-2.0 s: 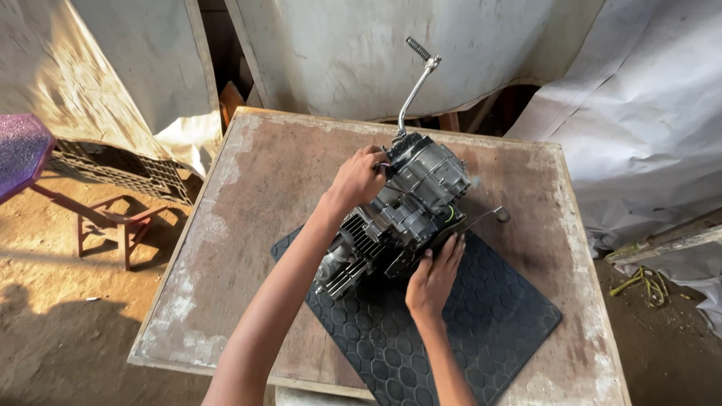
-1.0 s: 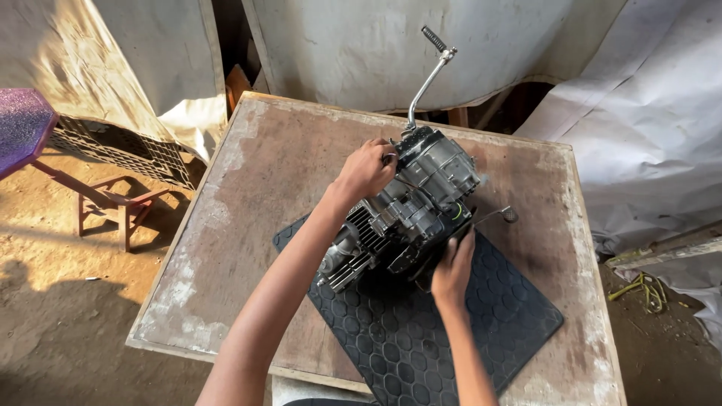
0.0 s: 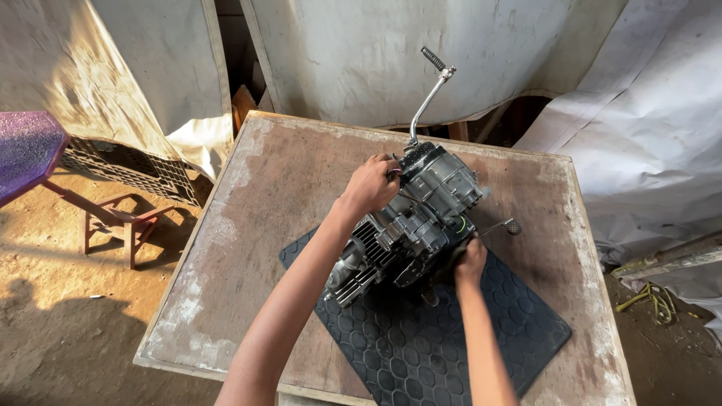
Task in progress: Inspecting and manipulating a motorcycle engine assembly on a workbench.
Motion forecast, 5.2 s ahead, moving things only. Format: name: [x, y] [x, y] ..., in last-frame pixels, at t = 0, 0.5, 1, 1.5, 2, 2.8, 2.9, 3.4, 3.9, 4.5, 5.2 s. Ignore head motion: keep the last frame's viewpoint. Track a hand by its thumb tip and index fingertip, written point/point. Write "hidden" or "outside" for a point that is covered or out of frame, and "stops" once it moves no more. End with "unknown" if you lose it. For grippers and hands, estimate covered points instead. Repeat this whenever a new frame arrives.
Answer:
dark olive cloth: [464, 244] [460, 247] [466, 241] [457, 244] [468, 227] [461, 239] [462, 239] [471, 214] [464, 242] [466, 232] [468, 231]
right hand: [463, 245]/[468, 239] [448, 257]/[471, 240] [471, 239]/[468, 238] [446, 253]/[468, 237] [466, 225]/[483, 207] [453, 248]/[473, 231] [454, 244]/[474, 227] [482, 212]/[477, 211] [459, 245]/[474, 233] [468, 224]/[476, 224] [467, 228]/[471, 229]

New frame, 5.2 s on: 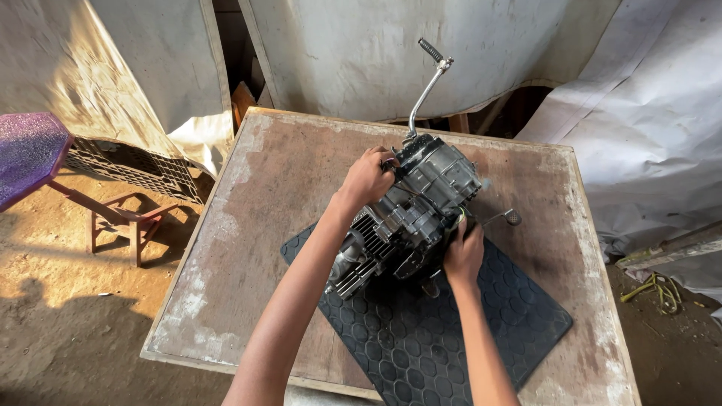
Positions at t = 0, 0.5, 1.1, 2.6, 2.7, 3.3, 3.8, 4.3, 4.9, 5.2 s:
dark olive cloth: [465, 223] [460, 241] [462, 222] [455, 238] [458, 237] [460, 231] [466, 206] stops
right hand: [464, 220]/[469, 221] [437, 256]/[464, 245] [458, 232]/[467, 214] [435, 254]/[465, 240] [445, 252]/[454, 240] [450, 239]/[467, 225] [449, 224]/[456, 205] [455, 233]/[460, 208] [447, 231]/[460, 205] [449, 226]/[461, 200]

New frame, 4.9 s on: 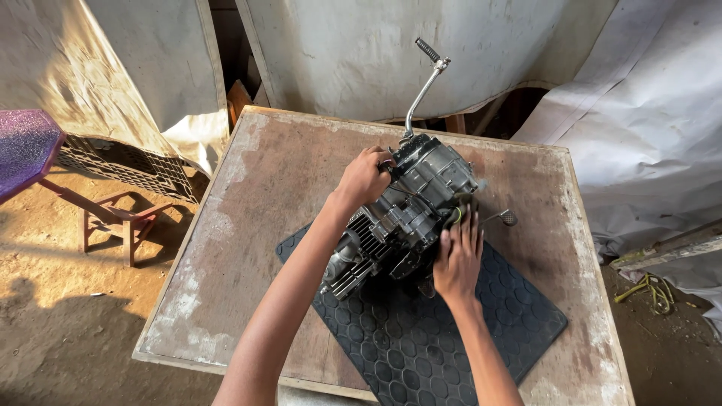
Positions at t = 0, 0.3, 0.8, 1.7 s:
dark olive cloth: [460, 210] [462, 210] [468, 223] [460, 221]
right hand: [444, 233]/[457, 207] [446, 228]/[458, 203] [422, 260]/[441, 235] [436, 259]/[441, 227]

